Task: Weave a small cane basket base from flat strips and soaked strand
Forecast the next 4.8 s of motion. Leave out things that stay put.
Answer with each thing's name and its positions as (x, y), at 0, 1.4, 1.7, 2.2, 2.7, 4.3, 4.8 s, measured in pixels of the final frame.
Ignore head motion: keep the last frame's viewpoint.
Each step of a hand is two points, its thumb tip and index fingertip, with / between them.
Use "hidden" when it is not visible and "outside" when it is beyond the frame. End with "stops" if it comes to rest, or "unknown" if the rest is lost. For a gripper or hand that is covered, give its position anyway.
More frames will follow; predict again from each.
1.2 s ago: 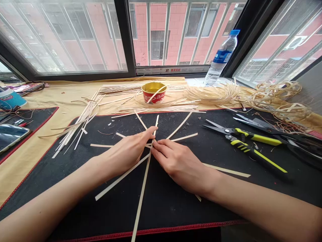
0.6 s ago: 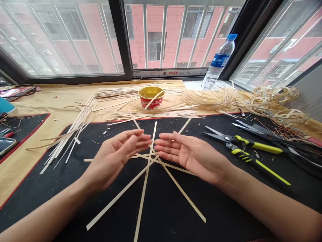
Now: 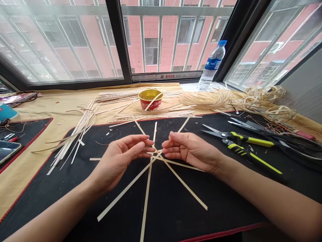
left hand: (147, 141)/(151, 138) (135, 147)/(121, 167) (139, 151)/(136, 159) (142, 153)/(148, 149) (151, 166)/(149, 151) (117, 154)/(121, 136) (115, 154)/(120, 136)
right hand: (168, 131)/(167, 142) (176, 141)/(173, 136) (173, 144)/(169, 144) (170, 147)/(157, 147) (172, 151)/(163, 150) unknown

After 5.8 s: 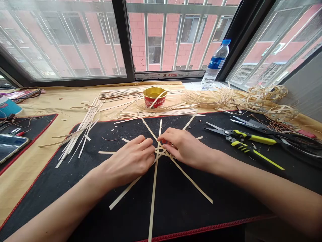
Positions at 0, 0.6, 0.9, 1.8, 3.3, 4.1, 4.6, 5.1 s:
star-shaped base of woven flat strips: (160, 151) (161, 149) (161, 148) (161, 149) (161, 150) (164, 125) stops
left hand: (153, 157)/(148, 163) (145, 143)/(146, 147) (130, 130)/(140, 117) (155, 166)/(159, 138) (138, 146)/(139, 144) (117, 125)/(109, 125) (104, 119)/(97, 121) (103, 111)/(98, 112)
right hand: (164, 144)/(158, 145) (168, 143)/(163, 146) (170, 143)/(161, 142) (169, 150)/(158, 143) (179, 144)/(174, 145) (207, 122)/(210, 127) (218, 114)/(216, 121) (212, 114)/(207, 119)

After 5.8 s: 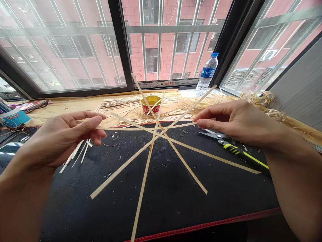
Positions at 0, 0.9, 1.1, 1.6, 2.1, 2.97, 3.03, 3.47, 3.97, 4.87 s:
star-shaped base of woven flat strips: (159, 132) (158, 136) (157, 137) (156, 146) (157, 151) stops
left hand: (107, 121)/(103, 122) (113, 130)/(109, 128) (114, 130)/(111, 129) (119, 135)/(115, 132) (118, 131)/(113, 133) (130, 139)/(129, 139) (131, 139)/(130, 139) (146, 151)/(150, 145) (149, 161)/(161, 155) (156, 169)/(168, 159)
right hand: (195, 124)/(193, 126) (190, 133)/(192, 138) (186, 133)/(188, 137) (184, 140)/(185, 143) (186, 146)/(187, 150) (186, 146)/(188, 149) (186, 146)/(188, 149) (192, 145)/(189, 144) (232, 182)/(225, 175) (185, 177)/(171, 156)

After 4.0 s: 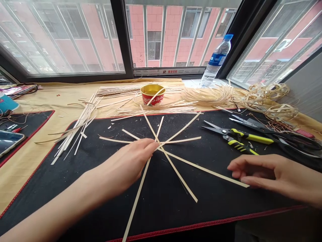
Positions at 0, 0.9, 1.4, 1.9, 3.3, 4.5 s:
left hand: (148, 156)/(161, 150) (154, 165)/(168, 154) (144, 146)/(146, 145) (143, 154)/(139, 157) (156, 163)/(171, 158) (156, 164)/(169, 159)
right hand: (235, 180)/(228, 172) (187, 176)/(172, 153) (191, 148)/(181, 154) (184, 140)/(178, 139) (206, 159)/(200, 115) (187, 113)/(188, 109)

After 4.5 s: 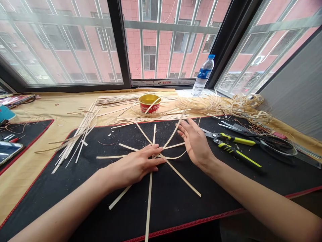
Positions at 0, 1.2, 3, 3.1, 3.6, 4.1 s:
left hand: (156, 168)/(167, 163) (156, 168)/(167, 161) (157, 167)/(167, 162) (157, 167)/(167, 161) (157, 166)/(168, 160) (140, 141)/(144, 142)
right hand: (182, 120)/(182, 117) (165, 155)/(168, 128) unknown

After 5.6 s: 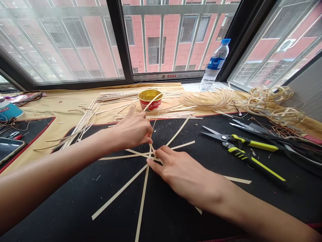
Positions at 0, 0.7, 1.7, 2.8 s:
left hand: (150, 142)/(144, 142) (140, 158)/(152, 143) (155, 171)/(164, 153) (154, 172)/(161, 155)
right hand: (159, 171)/(151, 164) (158, 170)/(150, 165) (262, 149)/(265, 122) (197, 113)/(209, 103)

